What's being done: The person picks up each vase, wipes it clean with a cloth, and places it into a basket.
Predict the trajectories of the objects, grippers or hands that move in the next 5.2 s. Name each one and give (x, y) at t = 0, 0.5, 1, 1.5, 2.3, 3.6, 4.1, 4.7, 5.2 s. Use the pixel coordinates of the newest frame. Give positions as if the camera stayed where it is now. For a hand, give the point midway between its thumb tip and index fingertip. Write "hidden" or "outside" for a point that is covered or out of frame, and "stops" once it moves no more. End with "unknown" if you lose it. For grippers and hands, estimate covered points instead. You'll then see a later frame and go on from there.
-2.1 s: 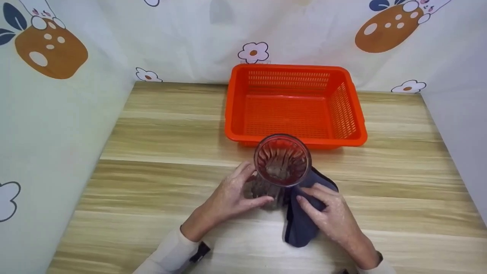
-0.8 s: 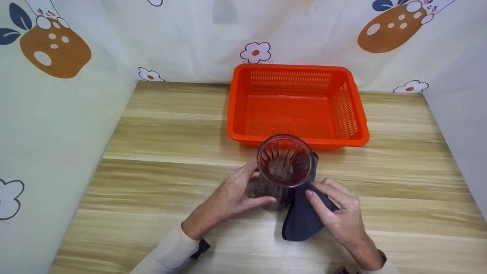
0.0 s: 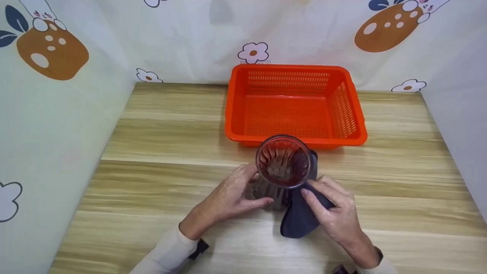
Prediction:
dark gray cloth: (303, 202) (302, 202) (303, 204) (304, 208) (306, 210) (309, 214) (308, 205) stops

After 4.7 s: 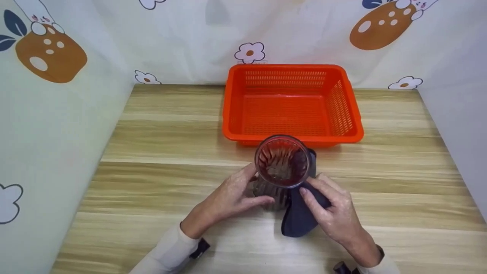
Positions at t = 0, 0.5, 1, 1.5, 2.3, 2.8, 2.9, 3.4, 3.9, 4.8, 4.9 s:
dark gray cloth: (303, 200) (303, 202) (304, 205) (306, 208) (307, 212) (309, 213) (309, 213) (310, 215) (310, 215) (300, 203) (301, 202)
right hand: (298, 188) (296, 192) (296, 196) (295, 197) (295, 199) (294, 201) (294, 201) (292, 204) (293, 203) (299, 191) (298, 189)

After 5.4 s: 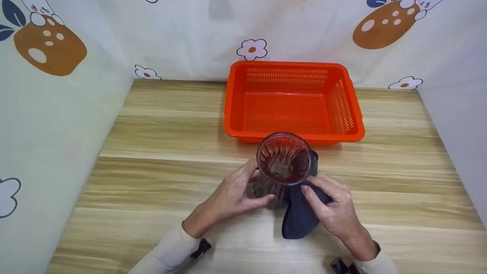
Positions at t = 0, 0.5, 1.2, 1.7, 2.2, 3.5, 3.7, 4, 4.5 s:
dark gray cloth: (304, 201) (304, 203) (306, 207) (308, 211) (308, 213) (309, 215) (310, 214) (310, 204) (305, 199)
right hand: (299, 186) (298, 187) (297, 192) (294, 196) (294, 198) (294, 200) (298, 198) (307, 188) (300, 186)

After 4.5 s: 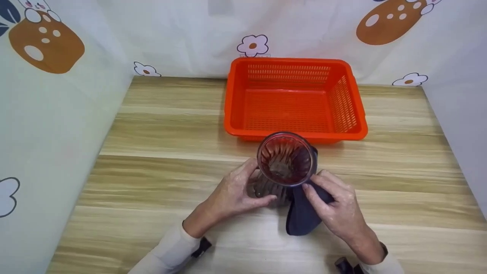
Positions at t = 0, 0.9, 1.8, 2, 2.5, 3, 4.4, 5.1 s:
dark gray cloth: (306, 199) (306, 201) (308, 204) (307, 204) (308, 206) (309, 207) (312, 210) (312, 205)
right hand: (301, 186) (300, 188) (299, 191) (298, 191) (298, 193) (297, 193) (296, 197) (310, 190)

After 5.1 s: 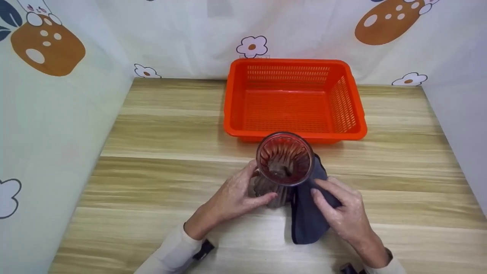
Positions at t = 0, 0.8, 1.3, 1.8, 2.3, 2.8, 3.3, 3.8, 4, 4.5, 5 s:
right hand: (309, 190) (301, 188) (300, 190) (300, 191) (298, 192) (298, 194) (298, 195) stops

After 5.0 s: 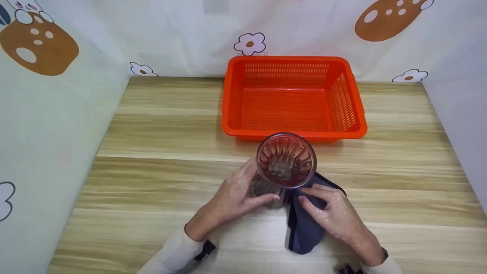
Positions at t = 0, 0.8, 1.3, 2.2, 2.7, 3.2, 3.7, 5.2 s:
dark gray cloth: (309, 212) (309, 214) (309, 207) (304, 202) (304, 203) (303, 206) (303, 207) (305, 211)
right hand: (296, 198) (297, 199) (310, 192) (300, 186) (299, 190) (298, 191) stops

